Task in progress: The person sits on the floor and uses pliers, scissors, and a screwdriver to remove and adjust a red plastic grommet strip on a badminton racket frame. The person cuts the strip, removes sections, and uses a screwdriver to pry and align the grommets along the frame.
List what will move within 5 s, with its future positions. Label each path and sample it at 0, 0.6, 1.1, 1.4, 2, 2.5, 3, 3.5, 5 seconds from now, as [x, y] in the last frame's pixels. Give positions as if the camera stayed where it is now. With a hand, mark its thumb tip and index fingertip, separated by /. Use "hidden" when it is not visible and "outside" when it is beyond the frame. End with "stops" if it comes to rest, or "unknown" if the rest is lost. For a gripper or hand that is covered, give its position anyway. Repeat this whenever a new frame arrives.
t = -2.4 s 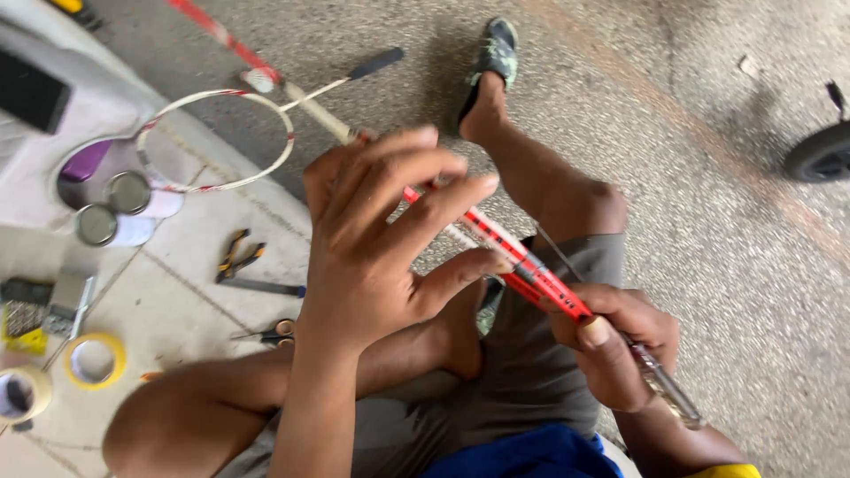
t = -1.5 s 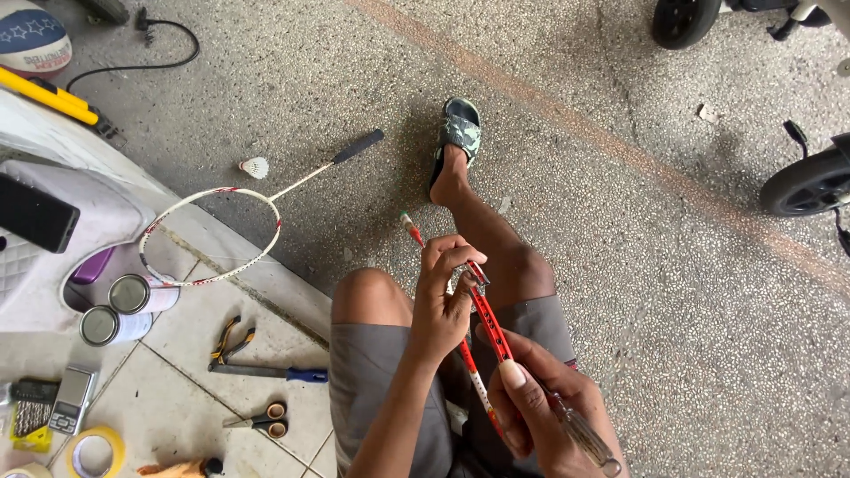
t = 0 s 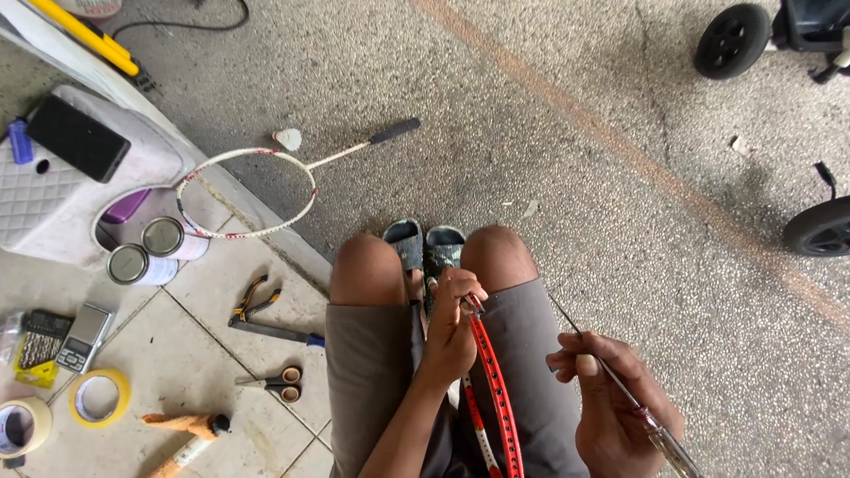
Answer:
red badminton racket frame: [491, 365] [467, 348] [460, 331] [462, 333] [462, 339] stops
screwdriver with clear handle: [631, 398] [592, 369] [566, 377] [551, 372] [520, 370] [498, 364] [496, 372] [493, 367] [489, 371]
left hand: [469, 304]/[483, 299] [501, 377]/[438, 290] [485, 366]/[450, 291] [483, 370]/[457, 292] [463, 336]/[460, 290] [458, 350]/[458, 291] [456, 354]/[457, 292] [455, 357]/[453, 290] [465, 352]/[450, 291]
right hand: [587, 362]/[584, 341] [534, 346]/[542, 344] [516, 363]/[527, 344] [507, 350]/[511, 342] [488, 350]/[491, 346] [481, 380]/[480, 345] [482, 364]/[477, 347] [481, 371]/[477, 353] [471, 348]/[473, 355]

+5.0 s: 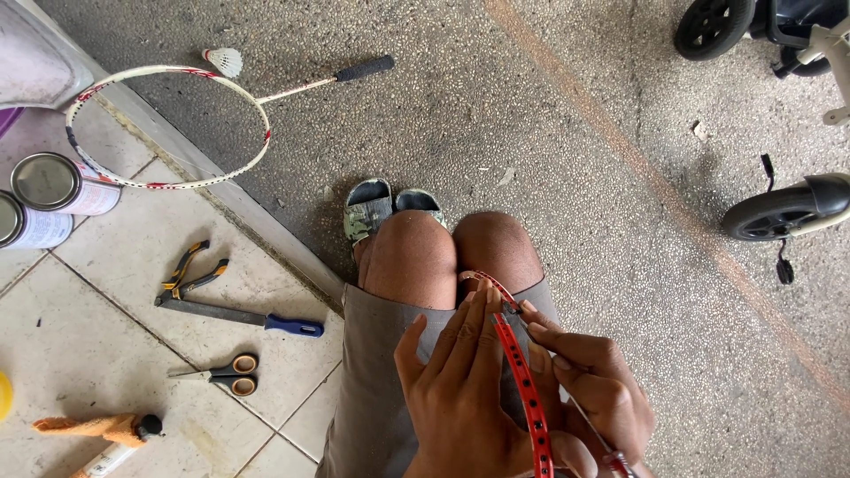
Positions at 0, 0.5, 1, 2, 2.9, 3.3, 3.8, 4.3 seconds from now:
screwdriver with clear handle: [588, 418] [585, 417] [584, 411] [576, 408] [599, 408] [581, 406] [589, 401] [651, 426]
left hand: [531, 379]/[500, 292] [523, 385]/[503, 294] [521, 382]/[503, 296] [534, 392]/[501, 294] [542, 417]/[502, 296] [539, 443]/[501, 295] [543, 422]/[504, 295] [523, 436]/[498, 297]
right hand: [567, 387]/[551, 387] [541, 378]/[549, 398] [537, 365]/[550, 402] [551, 393]/[534, 365] [538, 329]/[555, 377] [543, 388]/[535, 361] [522, 347]/[524, 360] [604, 369]/[609, 377]

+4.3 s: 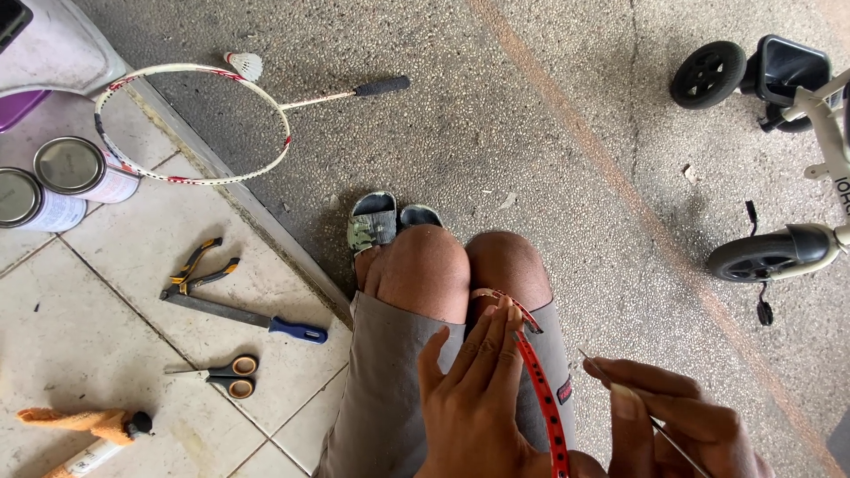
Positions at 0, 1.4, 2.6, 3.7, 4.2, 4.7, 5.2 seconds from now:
screwdriver with clear handle: [671, 441] [616, 425] [622, 422] [623, 423] [623, 423] [613, 423] [612, 421]
left hand: [554, 443]/[521, 313] [556, 433]/[517, 309] [556, 419]/[514, 307] [554, 442]/[515, 308] [553, 425]/[514, 308] [555, 437]/[516, 309] [554, 439]/[516, 310]
right hand: [626, 385]/[630, 393] [560, 353]/[557, 395] [571, 362]/[559, 384] [573, 364]/[561, 379] [573, 363]/[562, 378] [569, 357]/[549, 361] [568, 354]/[555, 364]

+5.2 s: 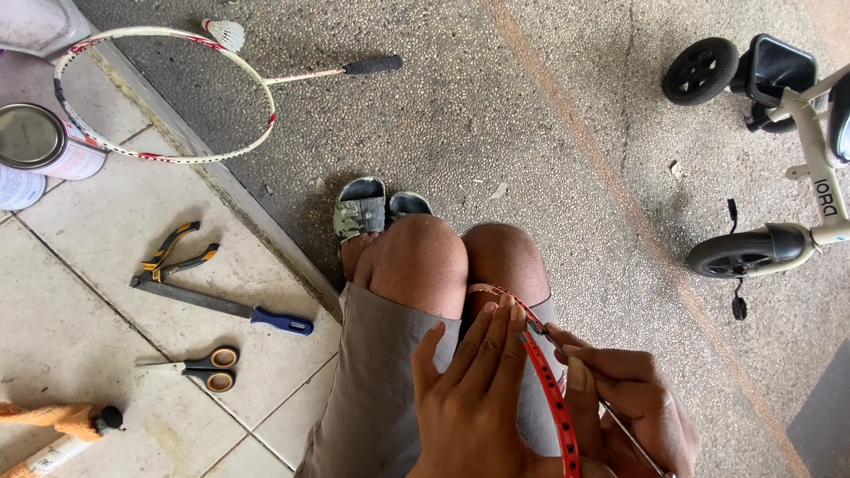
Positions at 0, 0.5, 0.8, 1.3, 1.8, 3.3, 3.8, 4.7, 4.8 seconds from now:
screwdriver with clear handle: [627, 432] [603, 435] [628, 433] [636, 433] [610, 435] [661, 424] [662, 424] [670, 421] [672, 419]
right hand: [581, 359]/[565, 369] [552, 382]/[565, 381] [566, 359]/[566, 386] [586, 367]/[557, 367] [571, 376]/[559, 355] [583, 358]/[585, 386] [586, 358]/[590, 387] [582, 350]/[587, 382] [578, 350]/[582, 371]

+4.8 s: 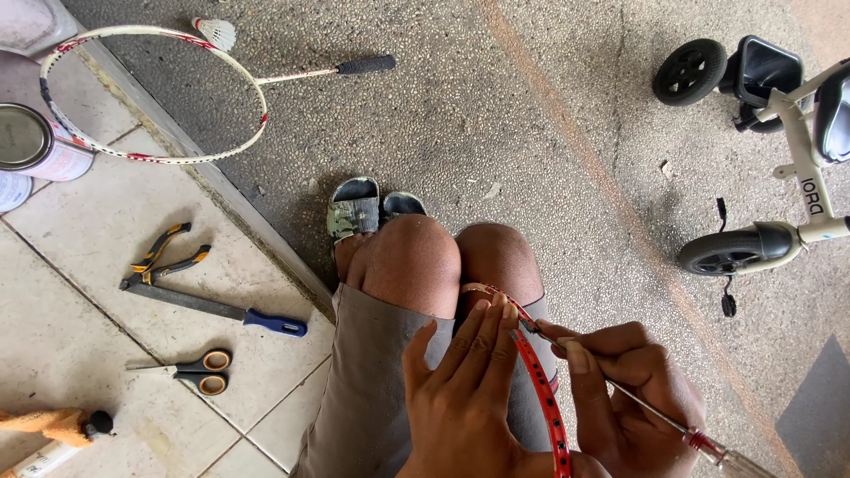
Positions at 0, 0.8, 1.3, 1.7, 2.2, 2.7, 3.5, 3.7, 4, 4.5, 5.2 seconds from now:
screwdriver with clear handle: [663, 417] [661, 407] [657, 419] [656, 418] [645, 418] [664, 416] [641, 431] [620, 431] [611, 438] [586, 423] [657, 409]
left hand: [563, 457]/[516, 307] [559, 454]/[513, 307] [579, 453]/[516, 312] [585, 472]/[517, 310] [562, 454]/[514, 308] [565, 448]/[514, 311] [560, 449]/[513, 306] [561, 441]/[512, 303] [562, 443]/[515, 307] [571, 430]/[517, 306] [594, 455]/[522, 315]
right hand: [571, 350]/[574, 371] [561, 342]/[568, 357] [576, 359]/[584, 388] [571, 353]/[572, 375] [562, 347]/[560, 355] [577, 355]/[588, 385] [569, 346]/[562, 378] [566, 360]/[556, 374] [564, 374]/[557, 376] [552, 381]/[566, 392] [578, 352]/[584, 379]

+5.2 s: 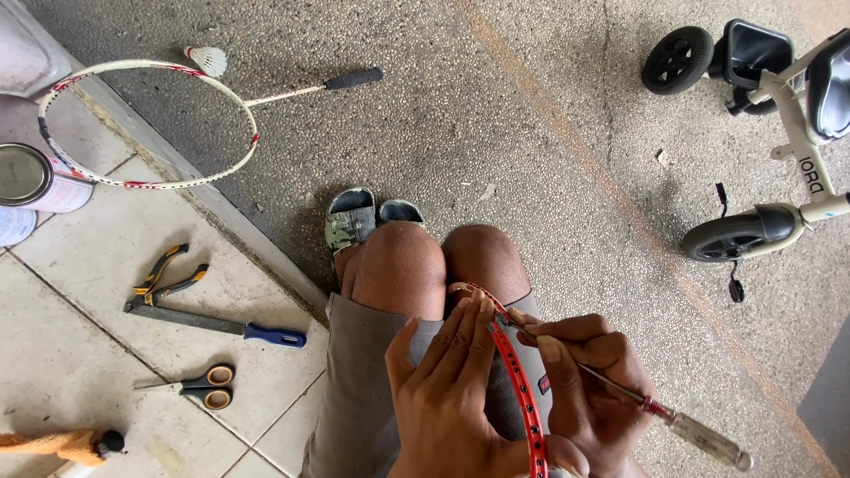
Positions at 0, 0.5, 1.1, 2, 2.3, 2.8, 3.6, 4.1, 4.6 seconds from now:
screwdriver with clear handle: [631, 396] [621, 409] [596, 415] [623, 401] [620, 411] [593, 412] [605, 418] [598, 407] [600, 408]
left hand: [565, 443]/[499, 312] [544, 413]/[499, 308] [557, 421]/[501, 309] [537, 423]/[495, 310] [536, 413]/[496, 306] [544, 432]/[503, 307] [530, 435]/[497, 307] [523, 404]/[499, 304] [536, 437]/[497, 304]
right hand: [553, 345]/[561, 371] [544, 350]/[545, 374] [542, 342]/[545, 383] [546, 343]/[547, 368] [567, 348]/[568, 387] [530, 336]/[529, 370] [547, 334]/[537, 369] [520, 333]/[528, 371] [529, 335]/[530, 364]

